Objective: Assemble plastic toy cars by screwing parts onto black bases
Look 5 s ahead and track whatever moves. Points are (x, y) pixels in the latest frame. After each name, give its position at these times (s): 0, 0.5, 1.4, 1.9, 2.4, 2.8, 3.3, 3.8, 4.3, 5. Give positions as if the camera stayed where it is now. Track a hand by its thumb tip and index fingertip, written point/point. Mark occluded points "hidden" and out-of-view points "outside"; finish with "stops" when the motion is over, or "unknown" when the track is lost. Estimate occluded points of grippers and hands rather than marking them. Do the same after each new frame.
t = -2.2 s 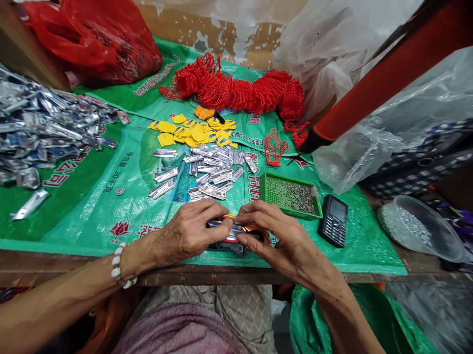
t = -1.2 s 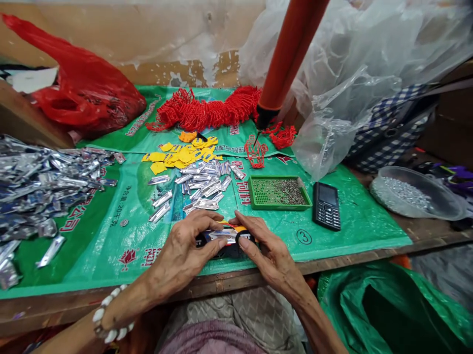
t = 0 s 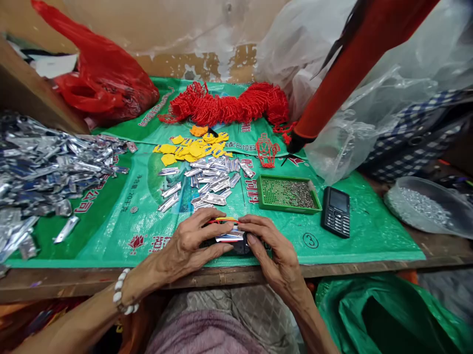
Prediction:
black, orange and red toy car: (231, 238) (233, 234) (248, 221) stops
red electric screwdriver: (346, 71) (346, 71) (373, 50) (376, 84) (367, 87) (365, 89) (361, 89) (357, 95) (355, 93) (354, 91)
silver plastic side panel: (231, 236) (231, 230) (241, 219) stops
left hand: (228, 243)/(238, 230) (231, 234)/(239, 224) (242, 223)/(247, 214) (242, 225)/(250, 217) (244, 225)/(251, 216) (243, 226)/(250, 217) (243, 226)/(248, 217) (244, 225)/(250, 216) stops
right hand: (251, 236)/(237, 225) (251, 229)/(238, 223) (301, 99)/(320, 99) (300, 124)/(320, 103) (297, 126)/(314, 111) (298, 124)/(315, 107) (294, 127)/(312, 113) (300, 123)/(317, 111) (295, 126)/(312, 112) (294, 126)/(309, 113)

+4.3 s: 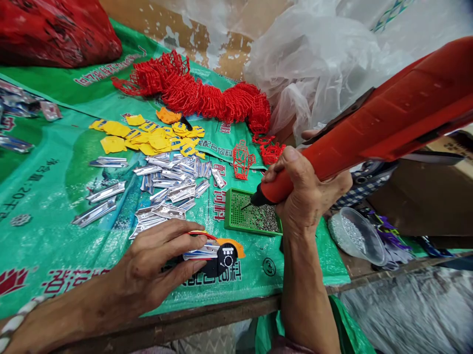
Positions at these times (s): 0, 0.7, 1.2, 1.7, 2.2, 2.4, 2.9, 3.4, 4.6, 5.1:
red electric screwdriver: (366, 128) (368, 125) (362, 129) (361, 129) (368, 134) (394, 139) hidden hidden hidden hidden
silver plastic side panel: (200, 253) (201, 253) (200, 252) (201, 252) (200, 252) (201, 252) (198, 251) (201, 249) (202, 246) (203, 243)
left hand: (199, 259)/(211, 246) (200, 258)/(212, 245) (199, 257)/(212, 245) (202, 258)/(210, 246) (200, 259)/(210, 245) (202, 257)/(209, 246) (200, 256)/(216, 234) (199, 258)/(214, 237) (202, 257)/(214, 249) (200, 258)/(212, 250)
right hand: (286, 147)/(306, 134) (284, 146)/(303, 135) (287, 146)/(306, 137) (281, 149)/(301, 140) (291, 147)/(308, 143) (318, 134)/(340, 123) unknown

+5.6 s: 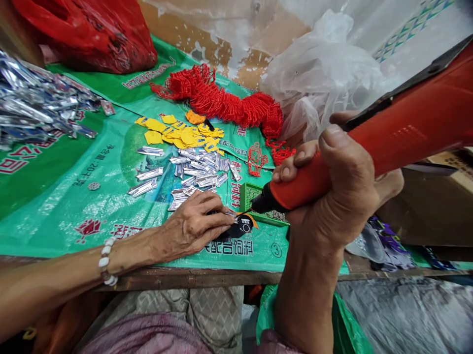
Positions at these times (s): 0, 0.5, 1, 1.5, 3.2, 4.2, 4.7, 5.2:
red electric screwdriver: (384, 138) (387, 141) (385, 142) (385, 144) (406, 162) (362, 134) (359, 135) (358, 138)
left hand: (228, 226)/(235, 222) (228, 226)/(236, 222) (229, 226)/(236, 222) (229, 226)/(235, 223) (223, 229)/(235, 224) (218, 220)/(230, 221) (219, 220)/(230, 221) (209, 220)/(227, 205)
right hand: (328, 126)/(339, 121) (332, 132)/(343, 123) (330, 132)/(344, 125) (331, 134)/(347, 121) (351, 134)/(372, 127) (294, 143)/(311, 137) (297, 142)/(311, 140) (373, 106)/(362, 128)

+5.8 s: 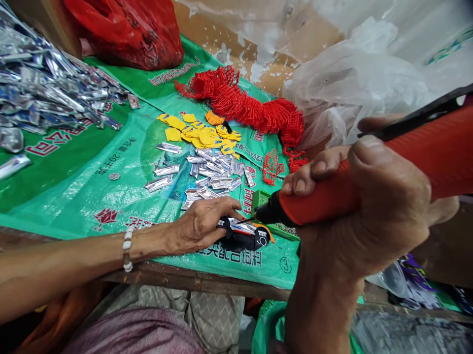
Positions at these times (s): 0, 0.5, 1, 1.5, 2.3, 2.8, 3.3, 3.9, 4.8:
black, orange and red toy car: (244, 234) (244, 234) (244, 235) (248, 235) (242, 237) stops
red electric screwdriver: (399, 165) (414, 159) (427, 153) (440, 148) (427, 109) stops
silver plastic side panel: (250, 177) (250, 177) (250, 177) (250, 177) (250, 177) (250, 177) (247, 173) (251, 198) (257, 226)
left hand: (217, 224)/(242, 216) (221, 223)/(241, 221) (222, 223)/(243, 221) (241, 237)/(249, 224) (237, 242)/(252, 217) (241, 252)/(251, 223) (220, 259)/(236, 238) (230, 256)/(240, 224) (231, 256)/(246, 209)

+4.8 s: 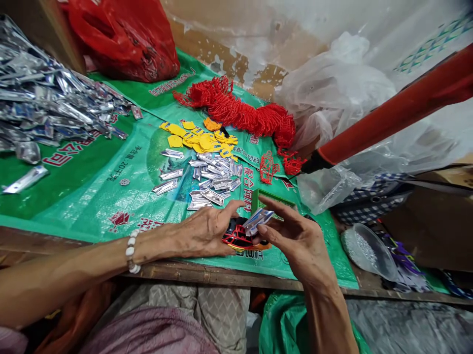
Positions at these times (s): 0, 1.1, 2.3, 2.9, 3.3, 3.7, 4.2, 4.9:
black, orange and red toy car: (244, 234) hidden (242, 236) (241, 236) (239, 231) (238, 228) (236, 227) (232, 231)
silver plastic side panel: (26, 179) (26, 179) (150, 170) (257, 215) (251, 219) (254, 217) (256, 213) (252, 223)

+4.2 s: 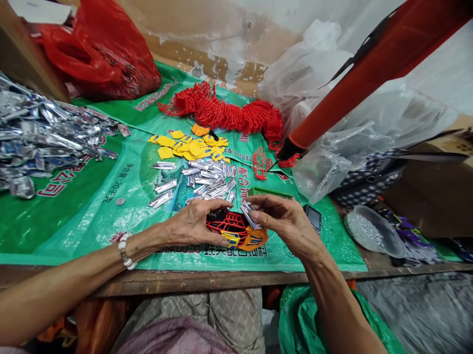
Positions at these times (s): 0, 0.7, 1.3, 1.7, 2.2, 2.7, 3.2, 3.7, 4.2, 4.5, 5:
black, orange and red toy car: (235, 229) (231, 233) (232, 234) (236, 233) (234, 238) (232, 234) (231, 237) (233, 236) (231, 218) (232, 226) (221, 222)
silver plastic side panel: (251, 213) (251, 224) (237, 235) (237, 235) (230, 237) (228, 240) (227, 240) (227, 236) (217, 214) (219, 230) (220, 225)
left hand: (229, 245)/(233, 208) (231, 252)/(237, 212) (233, 251)/(240, 215) (236, 244)/(241, 226) (236, 248)/(241, 228) (236, 239)/(241, 228) (238, 235)/(239, 227) (236, 236)/(238, 224) (234, 220)/(230, 200) (242, 233)/(234, 218) (240, 235)/(236, 219)
right hand: (248, 213)/(243, 202) (254, 213)/(267, 221) (240, 228)/(249, 244) (242, 246)/(243, 253) (246, 244)/(240, 233) (247, 243)/(241, 232) (248, 247)/(244, 237) (248, 246)/(250, 229) (244, 231)/(260, 206) (240, 217)/(251, 192) (231, 220)/(224, 209)

